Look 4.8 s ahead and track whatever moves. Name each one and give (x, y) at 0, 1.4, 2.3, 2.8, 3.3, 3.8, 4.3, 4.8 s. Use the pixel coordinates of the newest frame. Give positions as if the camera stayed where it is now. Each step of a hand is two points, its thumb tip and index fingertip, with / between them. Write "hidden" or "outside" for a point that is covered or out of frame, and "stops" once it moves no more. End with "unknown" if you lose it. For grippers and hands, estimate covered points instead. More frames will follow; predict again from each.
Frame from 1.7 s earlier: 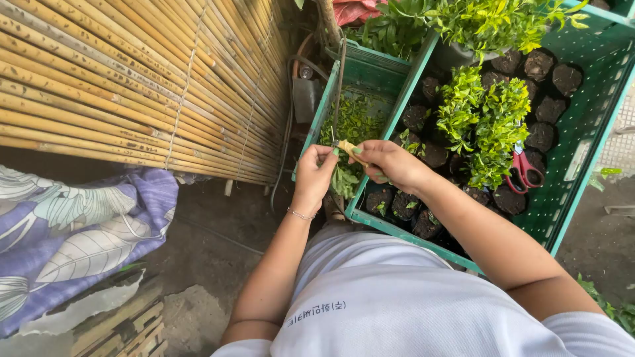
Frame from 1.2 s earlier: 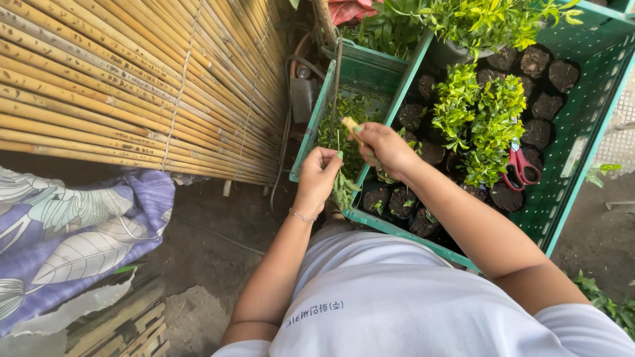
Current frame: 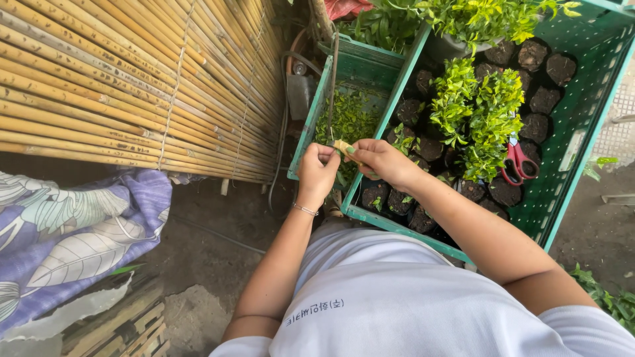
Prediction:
small knife with a pale yellow handle: (344, 148) (392, 162) (409, 197) stops
leafy stem cutting: (343, 173) (367, 193) (531, 173) (518, 141) (489, 143) hidden hidden hidden
left hand: (338, 154)/(330, 153) (364, 157)/(359, 156) (462, 158)/(456, 124) (460, 118)/(461, 96) (461, 114)/(462, 91) (460, 115)/(464, 92) (431, 107)/(435, 93) (371, 118)/(371, 105)
right hand: (352, 152)/(348, 162) (399, 169)/(402, 166) (506, 156)/(512, 152) (499, 125)/(505, 117) (480, 140)/(480, 123) (469, 131)/(472, 123) (467, 132)/(471, 123) (462, 127)/(468, 128)

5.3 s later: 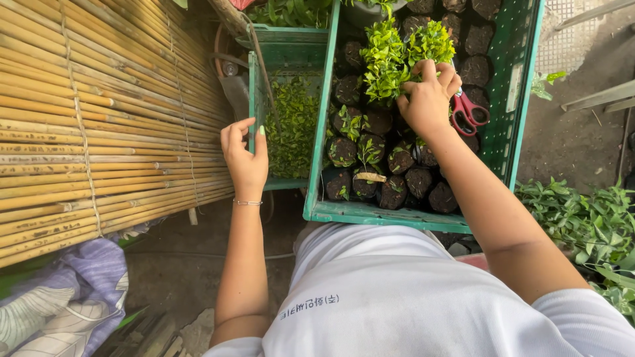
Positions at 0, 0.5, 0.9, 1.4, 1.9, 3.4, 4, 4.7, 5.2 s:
small green sprig: (349, 123) (349, 123) (349, 123) (349, 123) hidden (260, 123) (244, 118) (393, 117) (429, 115)
left hand: (261, 132)/(252, 121) (269, 132)/(260, 120) (313, 133)/(305, 118) (381, 156)/(363, 138) (358, 121)/(363, 113) (261, 132)/(255, 122) (244, 121)/(244, 117) (368, 129)/(364, 104) (403, 76)/(404, 63)
right hand: (403, 101)/(404, 99) (399, 103)/(402, 100) (419, 111)/(422, 101) (469, 152)/(473, 145) (456, 167)/(457, 161) (378, 155)/(365, 142) (334, 142)/(321, 129) (390, 131)/(395, 121) (423, 117)/(424, 113)

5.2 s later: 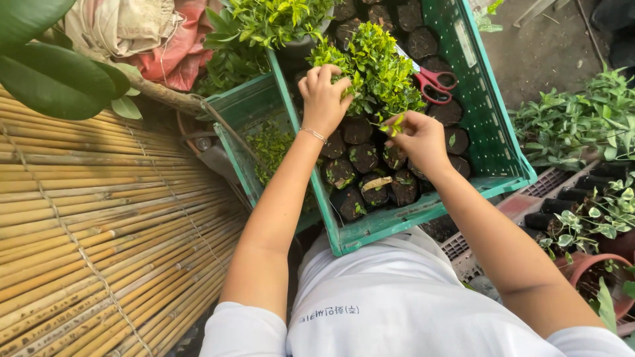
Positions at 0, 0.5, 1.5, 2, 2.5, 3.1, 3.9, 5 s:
small green sprig: (394, 124) (363, 111) hidden hidden hidden hidden hidden hidden
black soil-filled seedling bag: (404, 187) (404, 187) (404, 187) (404, 187) (404, 187) (404, 187) (402, 196) (363, 143)
left hand: (354, 100)/(349, 90) (347, 100)/(345, 89) (348, 99)/(346, 87) (360, 119)/(350, 92) (370, 173)/(360, 155) (398, 187)/(394, 177) (400, 194)/(394, 198) (350, 149)/(353, 157)
right hand: (389, 131)/(388, 126) (367, 118)/(369, 111) (357, 119)/(357, 117) (427, 132)/(431, 118) (546, 117)/(554, 97) (484, 132)/(488, 120) (489, 129)/(487, 123) (489, 139)/(488, 133)

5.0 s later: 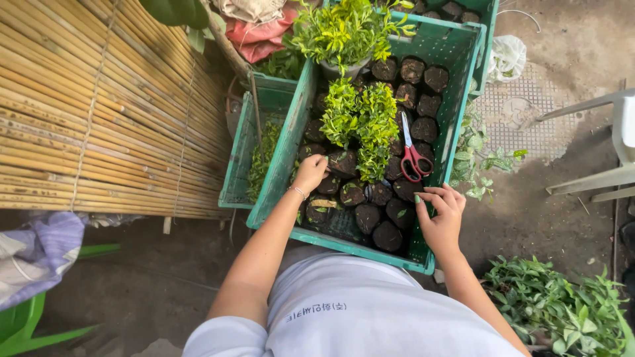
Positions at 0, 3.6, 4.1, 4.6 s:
black soil-filled seedling bag: (342, 163) (336, 149) stops
left hand: (327, 158)/(327, 167) (259, 167)/(278, 165) (294, 235)/(307, 233) (313, 175)/(316, 173)
right hand: (418, 202)/(419, 195) (368, 23)/(375, 16) (365, 20)/(368, 8) (340, 51)/(341, 45)

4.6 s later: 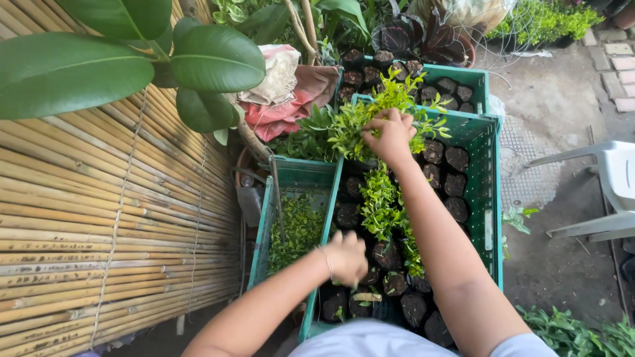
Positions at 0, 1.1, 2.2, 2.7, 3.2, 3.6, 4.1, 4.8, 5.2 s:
long leafy stem cutting: hidden hidden hidden hidden hidden (550, 260) (506, 274) (559, 296) (511, 291)
thin leafy stem cutting: hidden hidden hidden hidden hidden hidden (430, 254) (413, 297) (412, 299)
left hand: (353, 274)/(354, 270) (374, 165)/(357, 135) unknown
right hand: (365, 137)/(366, 132) (397, 128)/(401, 126) unknown

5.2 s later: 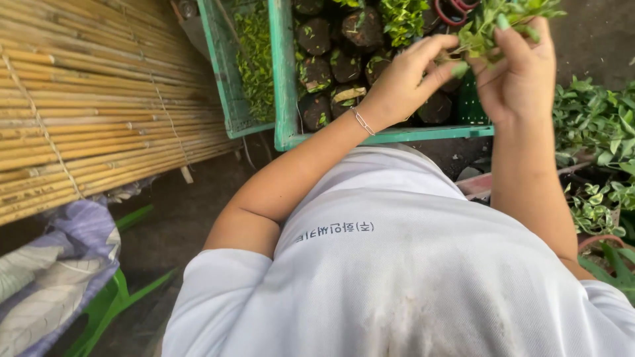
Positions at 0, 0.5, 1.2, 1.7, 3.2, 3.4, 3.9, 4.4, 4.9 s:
small knife with a pale yellow handle: (349, 94) (349, 94) (349, 94) (349, 94) (312, 59) (299, 62) (265, 71) (220, 56) (231, 68)
long leafy stem cutting: (501, 22) (404, 40) (314, 85) (220, 100) (287, 121) (282, 125) (275, 125) (266, 122) (255, 120)
left hand: (456, 71)/(456, 40) (360, 67)/(357, 65) (325, 99)/(286, 47) (221, 118)/(159, 91) (263, 82)/(268, 73) (261, 75)/(265, 77) (242, 80)/(244, 79) (223, 88)/(225, 88) (216, 85)/(217, 86)
right hand: (501, 27)/(513, 13) (441, 46)/(439, 59) (314, 78)/(315, 74) (236, 92)/(239, 90) (317, 69)/(307, 62) (298, 60)/(292, 66) (259, 66)/(256, 76) (218, 56)/(222, 63) (226, 63)/(228, 74)

